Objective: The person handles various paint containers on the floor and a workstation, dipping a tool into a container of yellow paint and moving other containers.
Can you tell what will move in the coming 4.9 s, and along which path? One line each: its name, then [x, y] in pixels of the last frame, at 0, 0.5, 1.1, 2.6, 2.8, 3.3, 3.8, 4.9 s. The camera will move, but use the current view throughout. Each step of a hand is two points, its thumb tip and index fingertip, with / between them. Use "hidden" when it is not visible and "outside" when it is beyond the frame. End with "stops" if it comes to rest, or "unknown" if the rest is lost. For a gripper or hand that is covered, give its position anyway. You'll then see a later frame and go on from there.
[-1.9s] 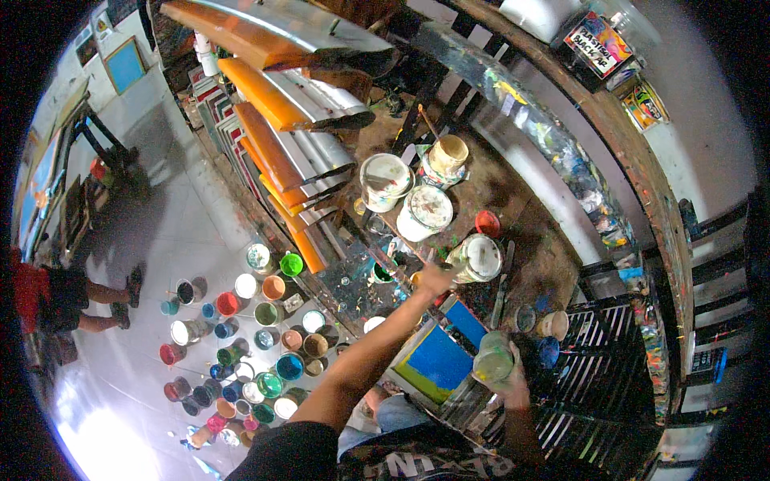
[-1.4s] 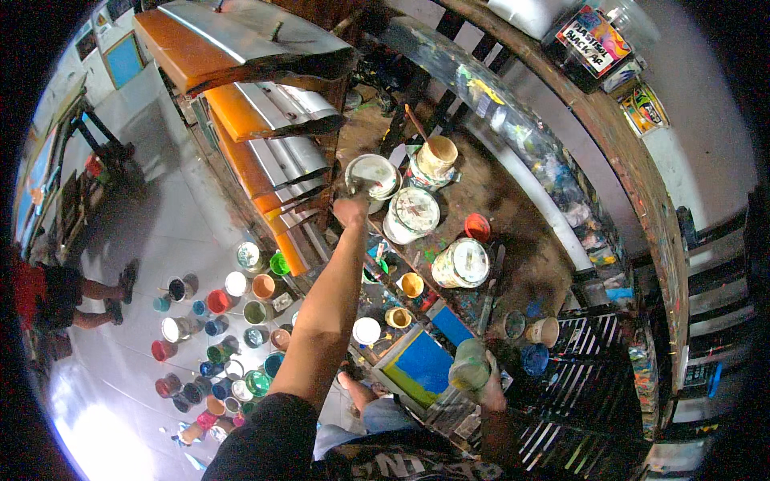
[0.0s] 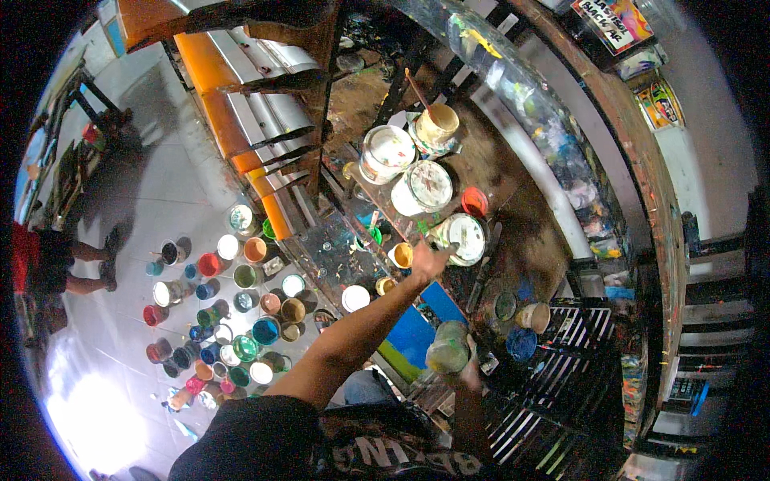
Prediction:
translucent cup of olive-green paint: [449, 349] [443, 344] [428, 297] [384, 224] [402, 160] [401, 102] [408, 99] hidden
white lidded paint bucket with green smears: [460, 239] [444, 179] [406, 125] [399, 126] stops
left hand: [450, 244]/[428, 234] [435, 193]/[427, 190] [399, 132]/[386, 149] [390, 261]/[351, 185] [410, 195]/[371, 127] [419, 130]/[407, 110] [414, 148]/[378, 98] [295, 474]/outside
right hand: [468, 337]/[450, 334] [466, 328]/[442, 330] [445, 286]/[426, 282] [424, 224]/[376, 228] [446, 174]/[384, 189] [454, 131]/[397, 148] [418, 242]/[385, 250] [306, 405]/[298, 390]

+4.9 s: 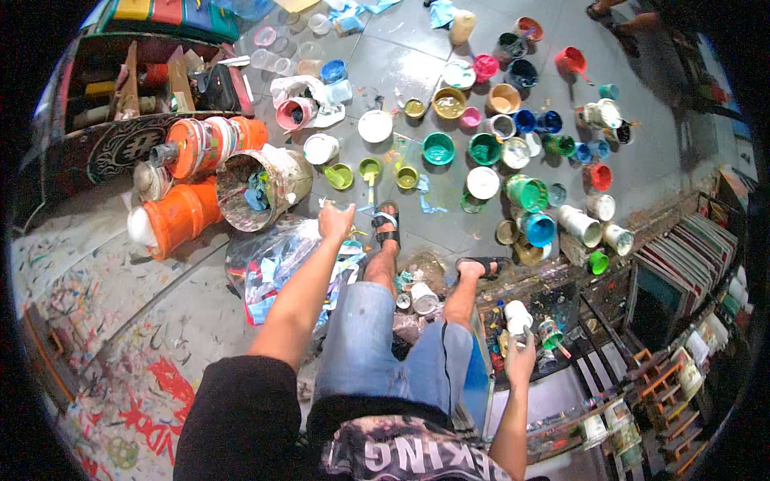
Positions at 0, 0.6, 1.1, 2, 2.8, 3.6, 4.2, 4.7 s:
lime-green paint cup with a spatula in it: [371, 171] [371, 171] [360, 163] [510, 289] hidden [606, 448] stops
left hand: [353, 206]/[332, 203] [378, 165]/[347, 162] [372, 170]/[346, 159] [500, 302]/[529, 304] [567, 405]/[598, 407] [388, 287]/[410, 241] [301, 272]/[284, 243] [256, 263]/[250, 250]
right hand: [515, 336]/[529, 326] [483, 323]/[496, 313] [486, 323]/[501, 315] [496, 313]/[537, 311] [582, 425]/[575, 437] [617, 439]/[598, 447] [559, 403]/[559, 417] [483, 399]/[492, 404]

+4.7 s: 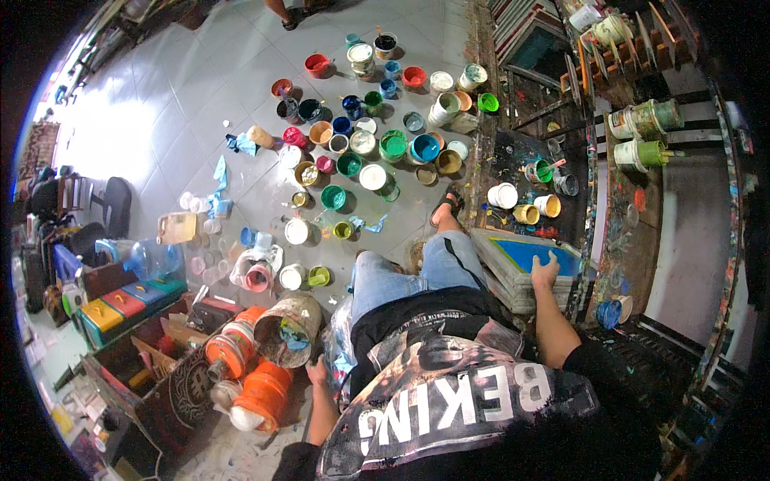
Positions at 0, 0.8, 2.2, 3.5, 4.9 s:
right hand: [536, 257]/[551, 252] [514, 254]/[522, 249] [520, 246]/[525, 243] [523, 250]/[528, 251] [518, 260]/[523, 259]

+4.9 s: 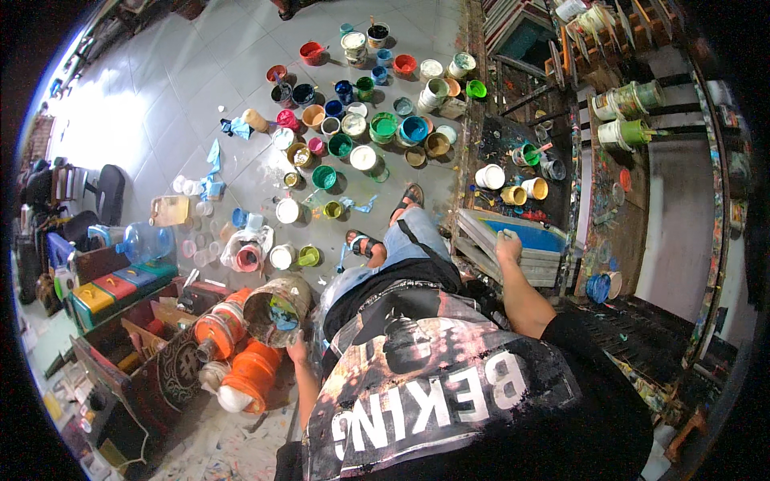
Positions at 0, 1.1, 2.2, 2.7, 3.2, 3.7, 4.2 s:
left hand: [300, 332]/[295, 329] [295, 306]/[286, 309] [312, 275]/[314, 266] [303, 272]/[295, 264] [303, 301]/[294, 302] [288, 298]/[282, 298] [296, 294]/[287, 290]
right hand: [499, 233]/[503, 232] [509, 240]/[515, 240] [517, 204]/[519, 205] [517, 207]/[519, 209] [514, 219]/[517, 221] [501, 239]/[507, 235] [508, 243]/[512, 244]

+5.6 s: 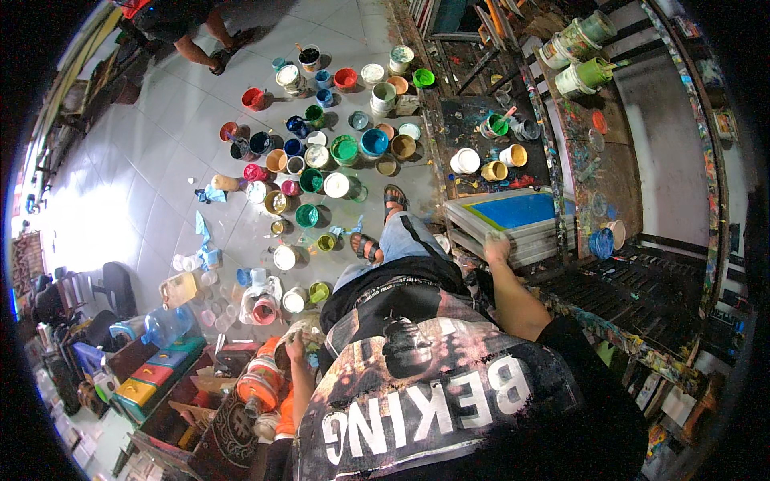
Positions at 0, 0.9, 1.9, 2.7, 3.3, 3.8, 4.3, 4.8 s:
left hand: [301, 332]/[298, 332] [310, 330]/[306, 330] [319, 321]/[314, 322] [340, 353]/[335, 358] [334, 318]/[328, 324] [370, 305]/[365, 313] [352, 297]/[346, 305] [324, 309]/[317, 313]
right hand: [483, 234]/[488, 233] [461, 174]/[471, 170] outside [526, 142]/[532, 137] [523, 149]/[528, 145] [501, 133]/[503, 129] [503, 147]/[506, 147] [498, 165]/[503, 166]

